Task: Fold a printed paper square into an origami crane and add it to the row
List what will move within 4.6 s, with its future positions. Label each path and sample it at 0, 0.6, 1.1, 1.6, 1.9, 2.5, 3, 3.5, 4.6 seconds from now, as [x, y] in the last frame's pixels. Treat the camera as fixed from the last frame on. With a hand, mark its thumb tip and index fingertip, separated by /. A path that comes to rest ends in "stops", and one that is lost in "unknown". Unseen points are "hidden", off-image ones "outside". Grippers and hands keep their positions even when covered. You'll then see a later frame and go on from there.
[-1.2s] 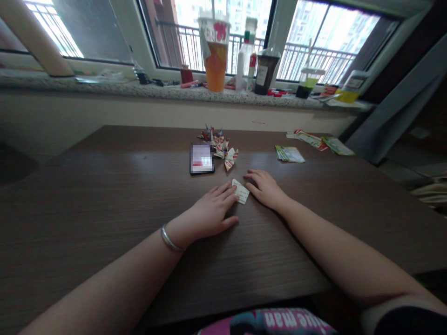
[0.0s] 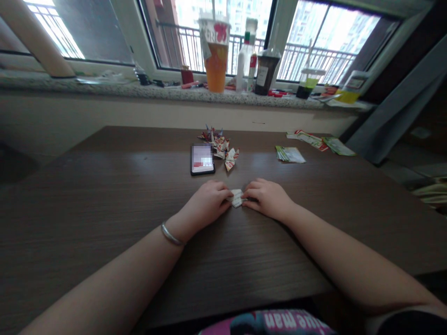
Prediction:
left hand: [230, 202]/[231, 200] [227, 198]/[227, 197] [227, 198]/[231, 193] [227, 198]/[224, 201] [220, 197]/[218, 201] [218, 195]/[220, 197] [223, 196]/[227, 199] [235, 200]/[230, 199] [220, 203]/[223, 206]

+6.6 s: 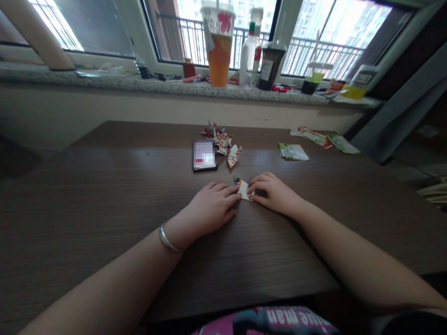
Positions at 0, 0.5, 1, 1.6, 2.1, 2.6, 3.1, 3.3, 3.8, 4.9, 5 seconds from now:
left hand: [235, 211]/[243, 197] [236, 210]/[243, 194] [237, 211]/[246, 198] [236, 212]/[245, 200] [238, 210]/[242, 190] [233, 197]/[234, 198] [232, 197]/[234, 187] [233, 196]/[234, 186] [233, 195]/[234, 183] [232, 197]/[237, 199] [233, 197]/[238, 198]
right hand: [251, 197]/[249, 195] [248, 198]/[249, 191] [250, 194]/[241, 190] [247, 190]/[240, 178] [246, 191]/[242, 175] [247, 192]/[244, 181] [245, 198]/[241, 185] [246, 197]/[242, 186] [245, 199]/[240, 185] [249, 197]/[241, 198] [248, 197]/[242, 198]

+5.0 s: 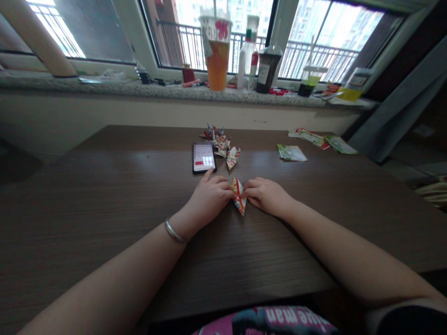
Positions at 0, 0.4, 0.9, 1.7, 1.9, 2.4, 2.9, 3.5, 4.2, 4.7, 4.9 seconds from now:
left hand: [232, 197]/[237, 199] [230, 199]/[236, 199] [226, 199]/[231, 201] [233, 199]/[234, 190] [233, 199]/[232, 187] [235, 201]/[234, 189] [233, 195]/[239, 187] [234, 200]/[244, 198] [236, 210]/[244, 205] [237, 206]/[243, 209] [238, 204]/[240, 207]
right hand: [247, 197]/[241, 198] [247, 198]/[243, 199] [249, 200]/[244, 199] [245, 207]/[240, 197] [245, 206]/[240, 196] [245, 203]/[240, 192] [248, 198]/[245, 196] [255, 195]/[249, 195] [252, 193]/[248, 194] [250, 193]/[244, 190] [247, 196]/[246, 193]

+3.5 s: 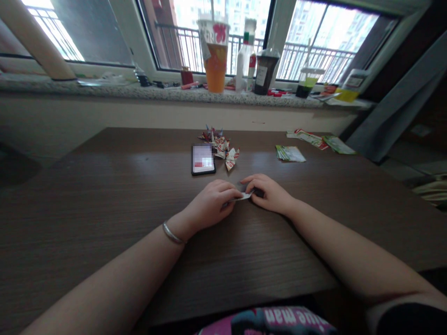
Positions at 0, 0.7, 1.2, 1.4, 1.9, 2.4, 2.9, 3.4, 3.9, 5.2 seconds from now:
left hand: [232, 202]/[243, 199] [235, 211]/[243, 206] [236, 207]/[241, 210] [237, 206]/[239, 208] [232, 201]/[236, 199] [234, 200]/[235, 191] [233, 200]/[231, 189] [232, 199]/[235, 194] [231, 200]/[234, 201] [224, 205]/[228, 207]
right hand: [253, 196]/[248, 196] [251, 194]/[246, 196] [248, 194]/[243, 191] [246, 197]/[245, 195] [244, 198]/[246, 195] [244, 199]/[240, 190] [244, 199]/[240, 190] [243, 199]/[240, 195] [246, 199]/[241, 200] [240, 208]/[243, 205]

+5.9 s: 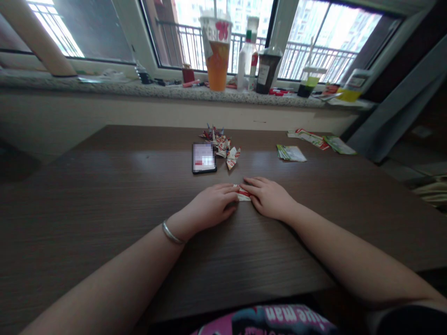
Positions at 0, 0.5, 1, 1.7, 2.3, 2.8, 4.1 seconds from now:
left hand: [234, 208]/[241, 201] [238, 219]/[246, 195] [238, 221]/[241, 195] [234, 198]/[233, 199] stops
right hand: [249, 196]/[240, 185] [249, 195]/[245, 194] [255, 192]/[256, 193] [243, 200]/[243, 198] stops

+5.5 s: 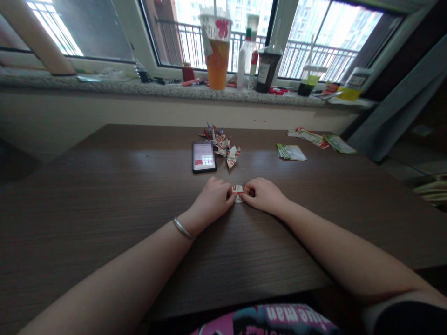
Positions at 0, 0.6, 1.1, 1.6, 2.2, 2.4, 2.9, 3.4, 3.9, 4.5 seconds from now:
left hand: [235, 194]/[229, 198] [232, 196]/[232, 195] [230, 196]/[234, 197] [233, 200]/[234, 202] [236, 206]/[241, 201] [235, 208]/[239, 203] [229, 205]/[246, 198] [241, 202]/[240, 197] [235, 199]/[235, 198] [233, 197]/[233, 197]
right hand: [241, 195]/[248, 198] [244, 197]/[246, 194] [245, 197]/[247, 194] [247, 192]/[245, 189] [246, 192]/[242, 188] [246, 195]/[248, 196] [254, 192]/[242, 195] [245, 204]/[245, 201] [243, 201]/[241, 195] [241, 200]/[241, 196]

